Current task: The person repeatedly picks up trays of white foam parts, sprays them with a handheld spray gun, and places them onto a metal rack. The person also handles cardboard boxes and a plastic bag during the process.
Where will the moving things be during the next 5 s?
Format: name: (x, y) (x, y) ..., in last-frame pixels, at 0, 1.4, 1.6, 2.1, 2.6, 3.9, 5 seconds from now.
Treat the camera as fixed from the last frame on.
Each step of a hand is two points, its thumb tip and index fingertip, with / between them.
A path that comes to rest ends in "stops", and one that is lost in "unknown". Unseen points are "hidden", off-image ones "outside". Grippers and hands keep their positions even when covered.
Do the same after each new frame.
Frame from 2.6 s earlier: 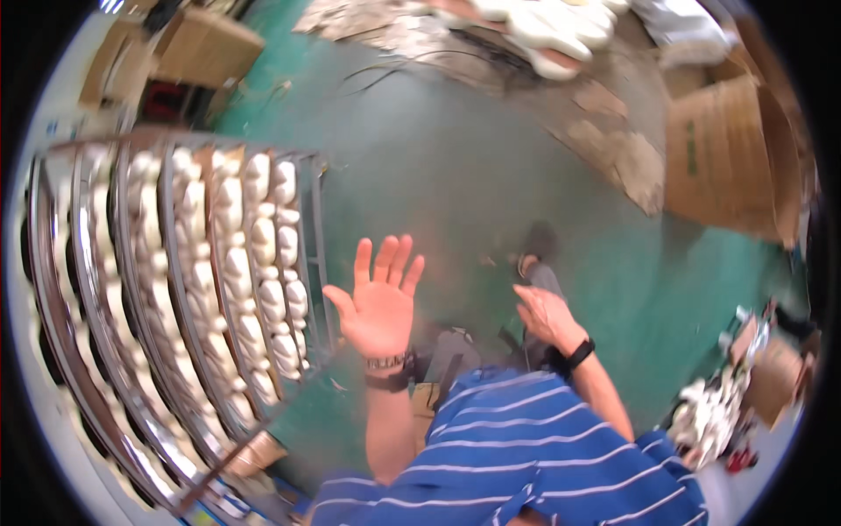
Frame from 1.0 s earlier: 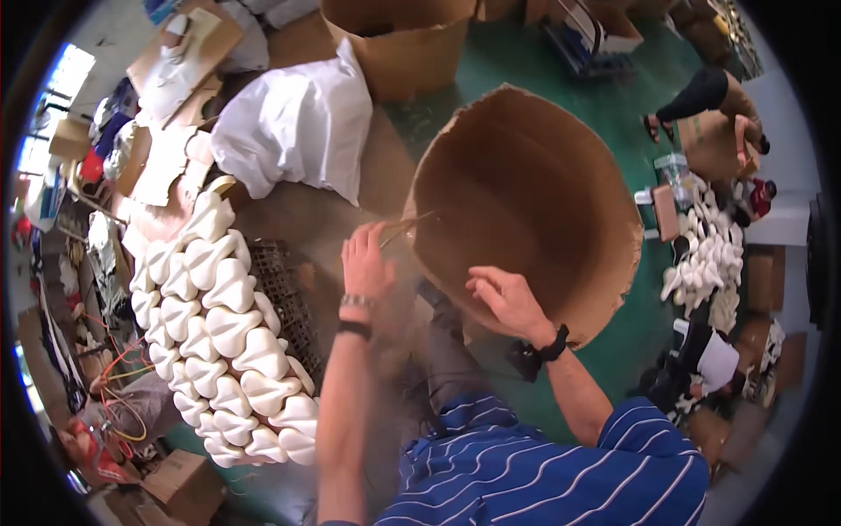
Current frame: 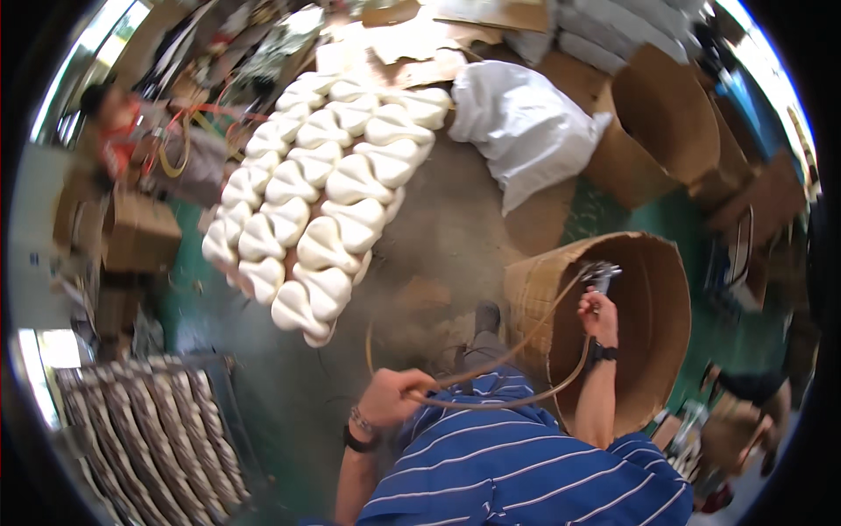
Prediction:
metal spray gun with green nozzle: (599, 279) (268, 381) (296, 416) (288, 407) (296, 394) (335, 331) (369, 234)
yellowish spray hose: (440, 389) (356, 417) (368, 421) (376, 409) (385, 398) (420, 363) (440, 321)
left hand: (422, 392)/(431, 383) (360, 436)/(364, 441) (369, 430)/(370, 435) (377, 421)/(377, 425) (386, 411)/(387, 416) (417, 382)/(418, 385) (434, 345)/(434, 348)
right hand: (592, 292)/(590, 288) (289, 402)/(268, 378) (307, 424)/(282, 402) (308, 414)/(268, 398) (316, 392)/(271, 381) (361, 334)/(307, 323) (399, 228)/(339, 226)

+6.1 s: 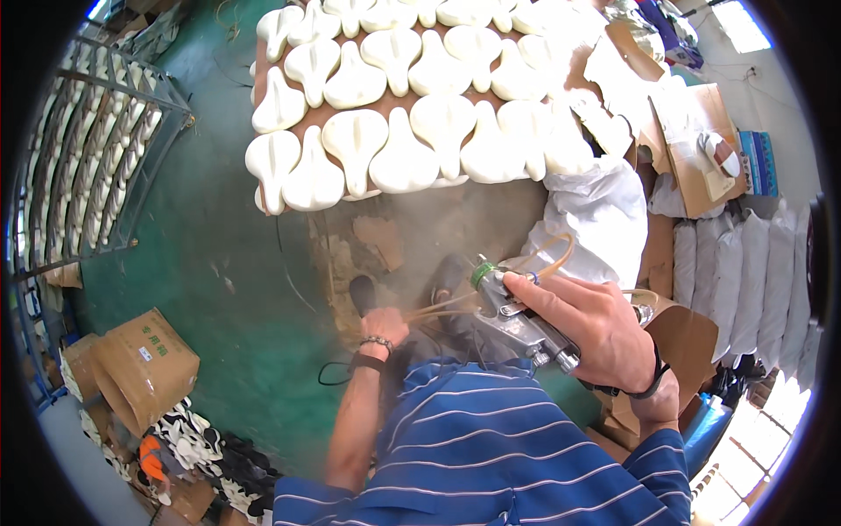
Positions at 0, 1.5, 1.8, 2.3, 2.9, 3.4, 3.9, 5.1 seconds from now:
metal spray gun with green nozzle: (520, 318) (601, 276) (589, 229) (554, 194) (591, 201) (632, 233) (635, 237) (666, 231)
yellowish spray hose: (420, 313) (465, 301) (481, 307) (477, 301) (484, 304) (492, 299) (495, 296) (502, 286)
left hand: (401, 322)/(395, 323) (432, 313)/(427, 312) (458, 316)/(451, 316) (454, 312)/(446, 311) (466, 304)/(453, 308) (475, 298)/(462, 303) (480, 293)/(465, 298) (488, 285)/(470, 288)
right hand: (538, 337)/(522, 262) (614, 303)/(600, 247) (607, 254)/(591, 204) (576, 213)/(560, 172) (604, 232)/(595, 180) (643, 250)/(637, 205) (643, 258)/(640, 214) (668, 254)/(674, 206)

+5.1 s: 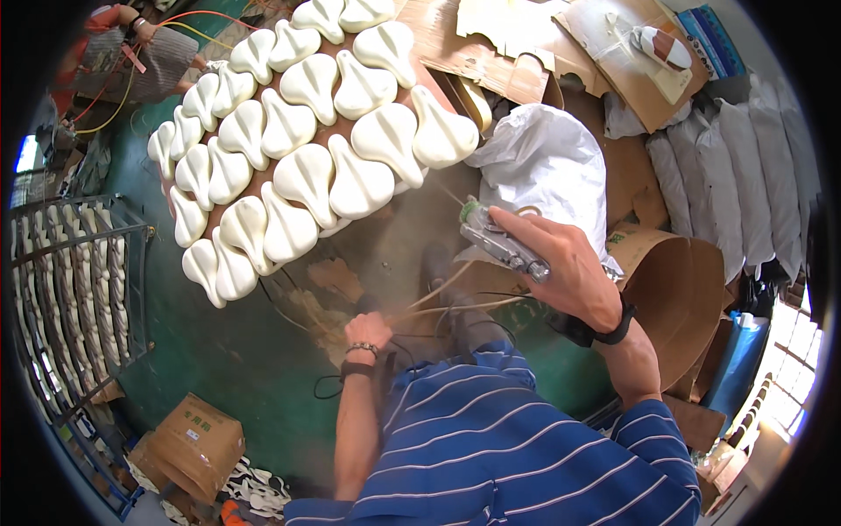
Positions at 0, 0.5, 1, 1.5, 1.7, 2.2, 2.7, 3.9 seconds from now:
metal spray gun with green nozzle: (502, 242) (550, 288) (579, 242) (566, 250) (565, 258) (579, 283) (520, 377) hidden
yellowish spray hose: (410, 313) (416, 317) (420, 315) (413, 314) (412, 317) (410, 322) (375, 332) (397, 354)
left hand: (389, 320)/(377, 326) (396, 317)/(383, 324) (397, 316)/(385, 320) (392, 314)/(379, 319) (394, 313)/(380, 319) (392, 321)/(378, 326) (351, 333)/(345, 331) (374, 291)/(384, 272)
right hand: (526, 265)/(500, 205) (567, 315)/(547, 251) (584, 274)/(577, 212) (585, 274)/(571, 217) (586, 285)/(573, 226) (586, 310)/(587, 250) (526, 402)/(534, 358) (525, 417)/(523, 416)

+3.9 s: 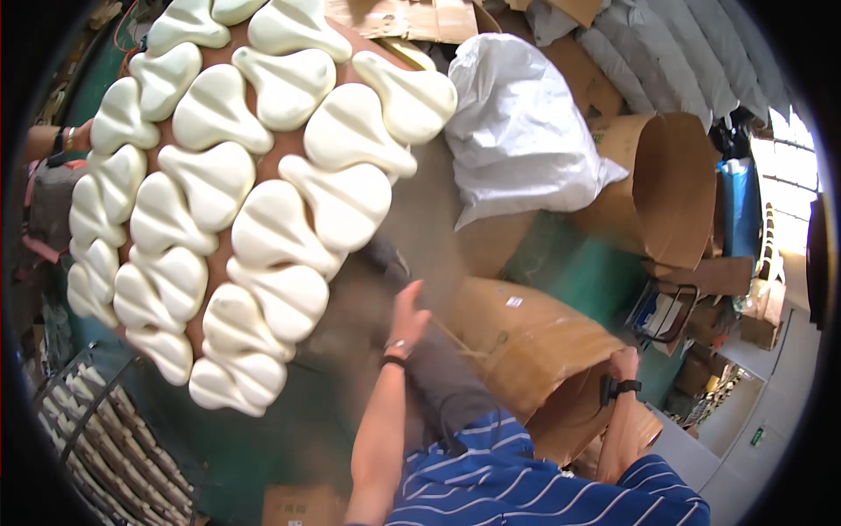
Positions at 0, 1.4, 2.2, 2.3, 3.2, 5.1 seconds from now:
tray of white foam saddles: (223, 197) (164, 369) (178, 452) (178, 451) (184, 467) (209, 472)
left hand: (417, 313)/(415, 286) (298, 404)/(294, 394) (271, 464)/(268, 457) (263, 469)/(259, 462) (232, 468)/(234, 461) (233, 456)/(230, 451)
right hand: (612, 351)/(609, 350) (506, 78)/(512, 87) (225, 379)/(239, 378) (231, 391)/(244, 390) (249, 477)/(258, 479) (249, 420)/(252, 420)

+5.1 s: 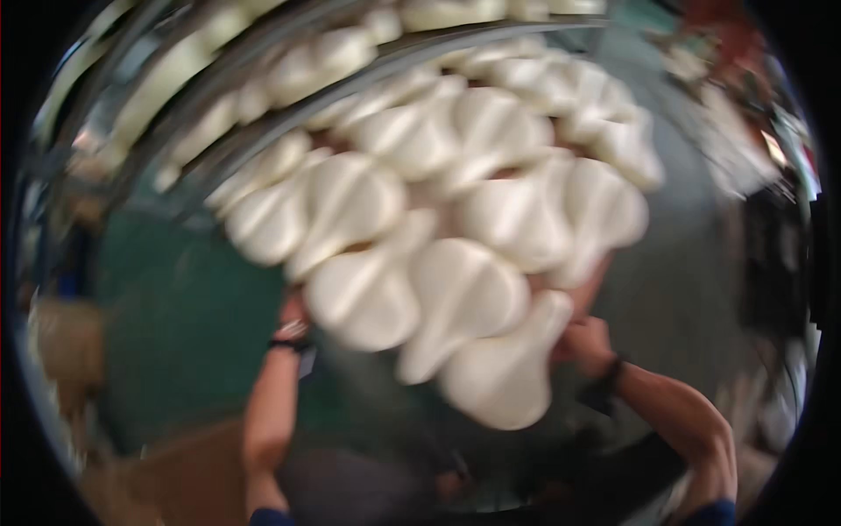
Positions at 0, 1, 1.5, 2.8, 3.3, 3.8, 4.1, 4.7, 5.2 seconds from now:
tray of white foam saddles: (453, 191) (273, 130) (303, 114) outside outside outside hidden hidden hidden
left hand: (315, 285)/(322, 274) (300, 224)/(303, 219) (290, 218)/(290, 217) (348, 130)/(352, 137) (277, 328)/(274, 340) (508, 93)/(501, 122) (707, 131)/(663, 142) unknown
right hand: (565, 329)/(557, 336) (505, 309)/(470, 298) (505, 254)/(475, 247) (424, 153)/(429, 148) (409, 224)/(412, 230) (753, 105)/(730, 114) unknown

